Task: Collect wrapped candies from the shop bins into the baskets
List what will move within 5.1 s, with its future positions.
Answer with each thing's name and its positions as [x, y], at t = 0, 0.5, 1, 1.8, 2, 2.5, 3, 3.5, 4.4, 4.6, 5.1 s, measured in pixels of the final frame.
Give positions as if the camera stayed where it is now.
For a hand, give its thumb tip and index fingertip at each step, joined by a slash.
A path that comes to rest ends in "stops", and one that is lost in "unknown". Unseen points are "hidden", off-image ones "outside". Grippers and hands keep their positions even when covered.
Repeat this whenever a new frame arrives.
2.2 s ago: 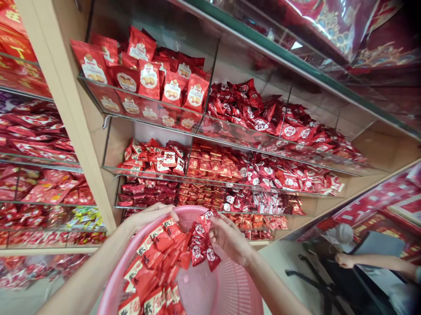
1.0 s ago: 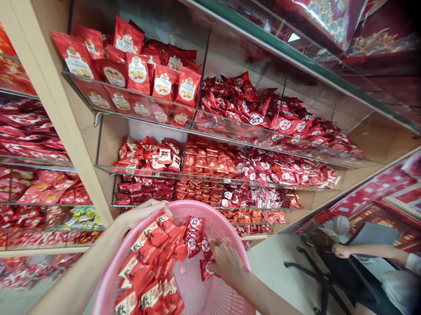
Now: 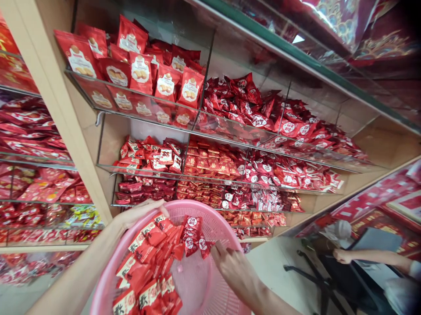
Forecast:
pink plastic basket: [172, 267] [174, 267] [174, 266] [188, 256] [186, 247] [191, 226] [190, 230] [188, 244] [187, 253] [185, 255] [183, 256]
red candy with white round label: [207, 249] [208, 239] [205, 237] hidden hidden hidden hidden hidden hidden hidden hidden
red candy with white round label: hidden hidden hidden hidden hidden hidden hidden [271, 115] [207, 220] [206, 222] [199, 231]
left hand: [165, 201]/[169, 216] [166, 200]/[170, 216] [166, 197]/[169, 215] [174, 200]/[182, 199] [185, 203]/[185, 210] [198, 201]/[194, 211] [193, 198]/[192, 206] stops
right hand: [221, 255]/[216, 255] [216, 250]/[212, 250] [214, 246]/[209, 245] [231, 234]/[225, 228] [229, 236]/[222, 228] [222, 223]/[218, 215] [275, 119]/[278, 137] [283, 110]/[282, 115] [207, 203]/[201, 207] [202, 219]/[197, 217] [207, 235]/[197, 227]

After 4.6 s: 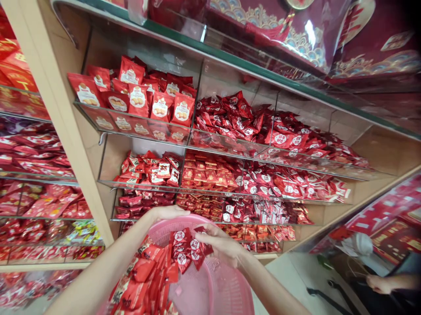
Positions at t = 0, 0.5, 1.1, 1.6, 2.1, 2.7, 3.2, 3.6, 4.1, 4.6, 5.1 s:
pink plastic basket: [183, 274] [181, 276] [178, 276] [179, 278] [181, 274] [186, 257] [183, 260] [180, 268] [175, 277] stops
red candy with white round label: [203, 238] [197, 247] [194, 243] [194, 244] hidden hidden hidden hidden hidden hidden hidden
red candy with white round label: hidden hidden hidden hidden hidden hidden [241, 119] [211, 183] [191, 234] [190, 226] [190, 230]
left hand: [190, 213]/[189, 222] [192, 214]/[192, 221] [191, 212]/[188, 222] [192, 214]/[190, 223] [191, 214]/[190, 222] [189, 212]/[190, 221] [187, 212]/[187, 222] [188, 212]/[189, 221] [190, 216]/[187, 225] [187, 216]/[188, 220] [187, 225]/[183, 228]
right hand: [199, 235]/[195, 232] [206, 252]/[196, 242] [201, 243]/[192, 230] [197, 241]/[191, 235] [201, 232]/[200, 219] [246, 119]/[248, 115] [233, 118]/[241, 111] [213, 190]/[220, 171] [193, 221]/[191, 227] [195, 223]/[194, 225] [196, 222]/[190, 226]

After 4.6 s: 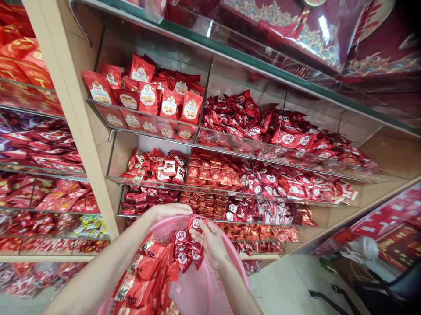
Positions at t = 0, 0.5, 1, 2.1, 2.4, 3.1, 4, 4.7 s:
pink plastic basket: [180, 273] [180, 274] [180, 274] [180, 277] [178, 277] [177, 278] [176, 280] [185, 254]
red candy with white round label: [195, 223] [194, 227] [197, 221] [190, 234] [193, 232] [200, 236] [194, 233] hidden
left hand: [192, 213]/[193, 217] [192, 222]/[188, 225] [190, 227]/[189, 227] [192, 216]/[188, 227] [190, 216]/[187, 227] [188, 214]/[185, 226] [188, 216]/[183, 226] [184, 213]/[180, 225]
right hand: [200, 220]/[198, 223] [201, 220]/[195, 224] [206, 215]/[201, 220] [194, 231]/[197, 242] [197, 229]/[201, 239] [203, 231]/[208, 242] [201, 234]/[203, 241] [249, 128]/[249, 125]

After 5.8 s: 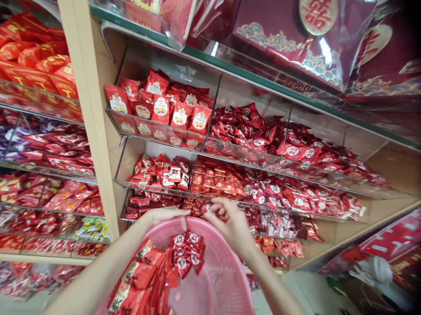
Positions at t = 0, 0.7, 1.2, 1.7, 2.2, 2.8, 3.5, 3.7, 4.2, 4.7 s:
pink plastic basket: [182, 276] [179, 283] [178, 282] [179, 283] [181, 279] [179, 280] [183, 273] [188, 262] [188, 254] [188, 265]
red candy with white round label: [212, 208] [192, 226] [190, 233] [191, 234] [197, 222] [192, 236] hidden hidden hidden hidden
left hand: [189, 212]/[187, 230] [186, 231]/[186, 232] [189, 225]/[185, 231] [191, 225]/[187, 231] [191, 227]/[189, 230] [195, 213]/[195, 226] [194, 215]/[193, 229] stops
right hand: [210, 213]/[213, 201] [201, 222]/[201, 232] [197, 229]/[199, 240] [193, 229]/[192, 235] [199, 225]/[201, 228] [198, 229]/[202, 240] [193, 229]/[196, 236] [230, 179]/[231, 188] [232, 133]/[244, 134] [242, 127]/[249, 134]

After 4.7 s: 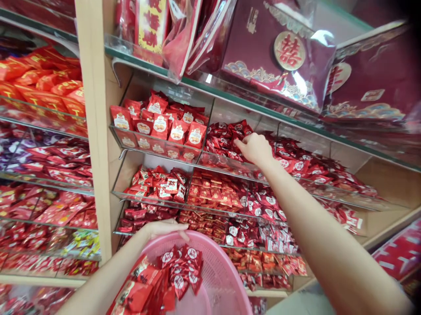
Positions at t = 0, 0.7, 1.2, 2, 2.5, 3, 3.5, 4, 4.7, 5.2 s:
pink plastic basket: [182, 282] [176, 304] [174, 308] [174, 311] [173, 312] [172, 314] outside outside [172, 314] [172, 312]
red candy with white round label: [238, 144] [223, 204] [188, 247] [189, 243] [187, 246] [192, 240] [189, 246] [192, 258] [183, 254] [181, 255]
left hand: [188, 226]/[188, 240] [188, 228]/[189, 243] [188, 239]/[189, 245] [189, 235]/[189, 242] [188, 232]/[187, 242] [189, 226]/[188, 242] stops
right hand: [235, 141]/[242, 147] [226, 207]/[227, 219] [193, 246]/[194, 260] [199, 243]/[193, 253] [190, 252]/[184, 243] [194, 245]/[192, 243] [194, 248]/[191, 251] [191, 261]/[190, 264] [180, 252]/[180, 271] [176, 275]/[179, 285]

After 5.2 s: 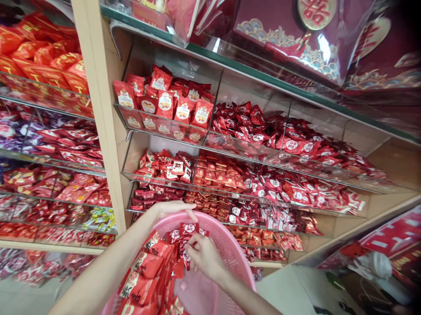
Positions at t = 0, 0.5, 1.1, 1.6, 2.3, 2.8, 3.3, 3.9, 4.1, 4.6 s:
pink plastic basket: [182, 272] [188, 260] [193, 248] [191, 244] [187, 258] [184, 264] [181, 272] [181, 272] [179, 274] [176, 276]
red candy with white round label: hidden hidden hidden [251, 132] [198, 215] [192, 223] [193, 225] [225, 240] [223, 248] [208, 260]
left hand: [196, 207]/[196, 221] [195, 205]/[196, 219] [192, 199]/[194, 217] [191, 200]/[193, 216] [193, 202]/[196, 218] [192, 214]/[193, 219] [193, 209]/[192, 219] [190, 202]/[191, 219] [190, 202]/[190, 219] [186, 203]/[187, 218]
right hand: [185, 244]/[188, 252] [189, 233]/[191, 240] [238, 127]/[250, 133] [246, 126]/[249, 133] [203, 205]/[195, 217] [197, 216]/[189, 228] [196, 219]/[193, 212] [228, 238]/[221, 224] [227, 248]/[220, 229] [212, 267]/[205, 253]

